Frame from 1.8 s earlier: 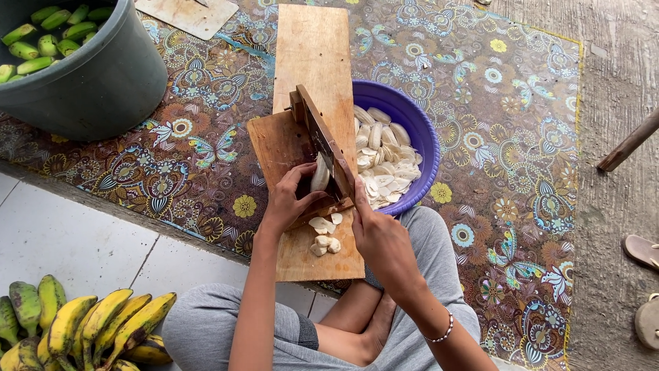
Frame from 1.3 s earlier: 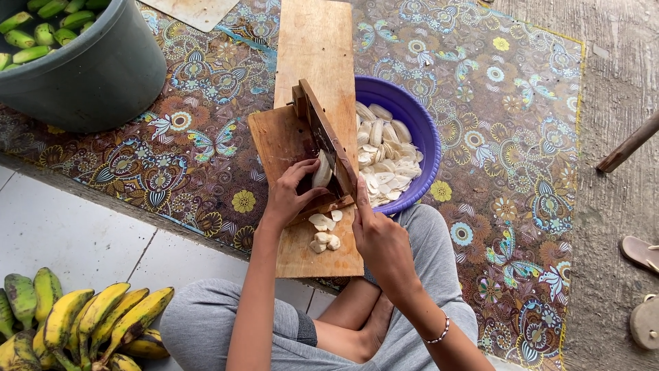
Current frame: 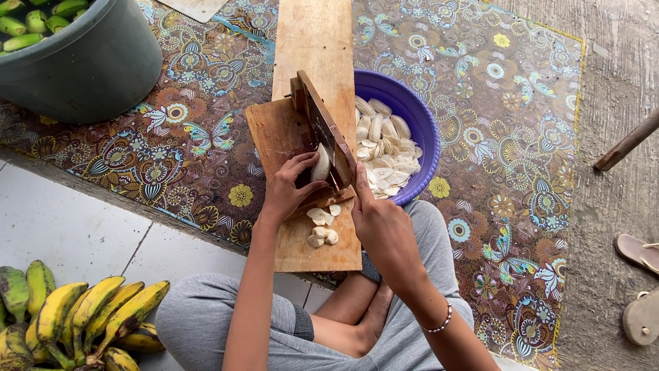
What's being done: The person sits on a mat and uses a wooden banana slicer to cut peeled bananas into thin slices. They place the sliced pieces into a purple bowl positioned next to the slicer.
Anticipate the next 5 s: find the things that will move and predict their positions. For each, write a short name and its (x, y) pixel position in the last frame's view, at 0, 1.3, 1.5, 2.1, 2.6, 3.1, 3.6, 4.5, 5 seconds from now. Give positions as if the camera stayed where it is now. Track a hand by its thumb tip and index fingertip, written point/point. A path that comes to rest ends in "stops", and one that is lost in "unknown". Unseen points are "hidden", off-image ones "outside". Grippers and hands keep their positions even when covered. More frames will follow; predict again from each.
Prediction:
right hand: (358, 200)/(360, 167) (357, 201)/(359, 170) (357, 208)/(359, 172) (352, 219)/(354, 188) (354, 218)/(359, 187) (356, 209)/(359, 173) (355, 218)/(356, 186) (356, 211)/(359, 176) (354, 217)/(356, 184)

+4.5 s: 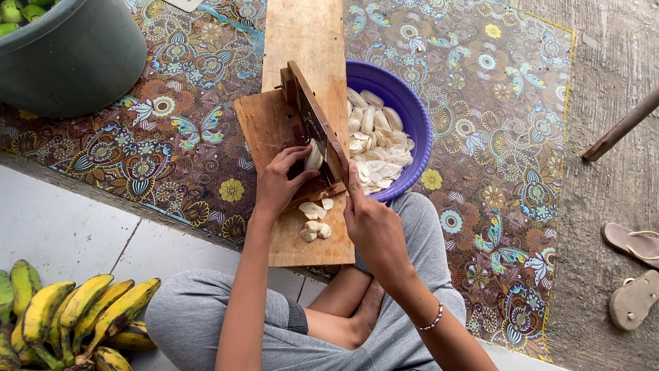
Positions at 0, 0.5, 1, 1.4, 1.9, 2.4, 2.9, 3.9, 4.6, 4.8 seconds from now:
right hand: (348, 204)/(351, 168) (347, 210)/(348, 177) (346, 210)/(348, 181) (344, 215)/(347, 185) (349, 198)/(351, 160) (344, 214)/(347, 182) (350, 197)/(351, 167) (345, 215)/(348, 183) (346, 210)/(349, 173) (344, 213)/(346, 181)

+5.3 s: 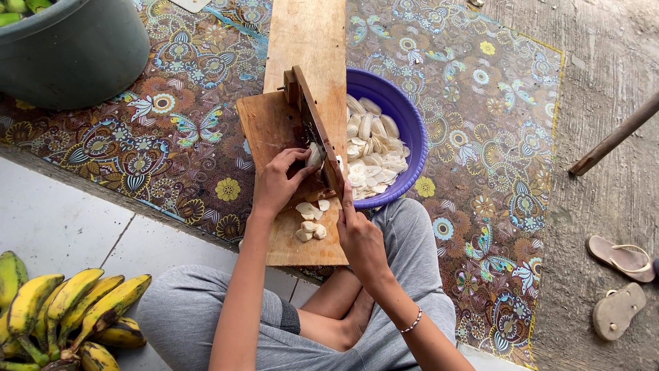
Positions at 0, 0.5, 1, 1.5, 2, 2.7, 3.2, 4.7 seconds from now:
right hand: (340, 215)/(345, 185) (348, 201)/(351, 165) (340, 216)/(345, 185) (347, 204)/(350, 169) (343, 213)/(346, 183) (339, 215)/(344, 183) (344, 202)/(349, 162) (340, 207)/(346, 174)

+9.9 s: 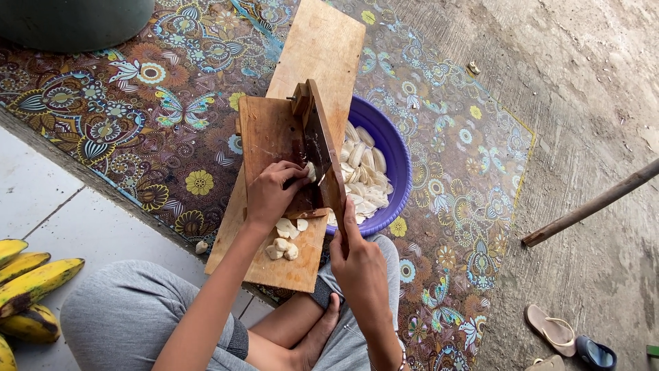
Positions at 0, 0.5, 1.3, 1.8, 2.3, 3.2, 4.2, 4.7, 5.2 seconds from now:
wooden lever banana slicer: (316, 151) (313, 153) (313, 151) (311, 155) (312, 152) (310, 154) (309, 154) (313, 159) (312, 170)
peeled banana: (310, 171) (309, 172) (310, 171) (310, 173) (310, 172) (309, 172) (309, 174) (314, 188) (315, 232)
left hand: (310, 179)/(305, 177) (307, 180)/(304, 173) (309, 180)/(303, 177) (306, 180)/(305, 175) (307, 180)/(304, 176) (306, 178)/(304, 174) (306, 179)/(304, 175) (311, 199)/(310, 185) (312, 234)/(309, 212)
right hand: (337, 236)/(349, 197) (331, 241)/(345, 207) (338, 235)/(351, 195) (324, 246)/(340, 216) (337, 235)/(349, 194) (329, 244)/(345, 208) (324, 245)/(339, 215) (327, 247)/(338, 213) (352, 216)/(347, 202)

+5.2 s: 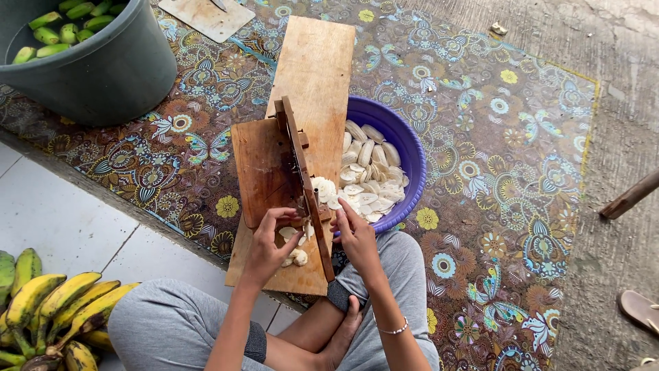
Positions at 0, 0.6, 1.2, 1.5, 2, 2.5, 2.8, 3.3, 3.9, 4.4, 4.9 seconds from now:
wooden lever banana slicer: (293, 173) (293, 165) (309, 157) (297, 159) (293, 161) (288, 166) (284, 169) (287, 168) (286, 158) (287, 158) (288, 166)
handful of thin banana slices: (324, 192) (322, 189) (322, 185) (329, 182) (333, 185) (359, 187) hidden hidden hidden hidden hidden
single thin banana slice: hidden hidden hidden hidden hidden (325, 184) (322, 185) (367, 176) hidden hidden hidden
peeled banana: hidden hidden hidden hidden hidden hidden hidden hidden hidden (365, 162) (379, 178)
left hand: (302, 235)/(295, 213) (313, 279)/(324, 259) (342, 269)/(339, 245) (316, 270)/(317, 252) (316, 271)/(317, 253) (314, 273)/(315, 255) (313, 273)/(314, 257) (314, 272)/(315, 253) (312, 271)/(314, 254) (312, 270)/(315, 253) (324, 269)/(327, 254)
right hand: (338, 213)/(337, 199) (310, 176)/(311, 160) (314, 176)/(315, 170) (346, 171)/(340, 168) (302, 193)/(299, 187) (351, 187)/(350, 179) (316, 193)/(321, 175) (360, 186)/(360, 185) (348, 176)/(365, 162) (341, 170)/(364, 157) (376, 186)/(381, 172)

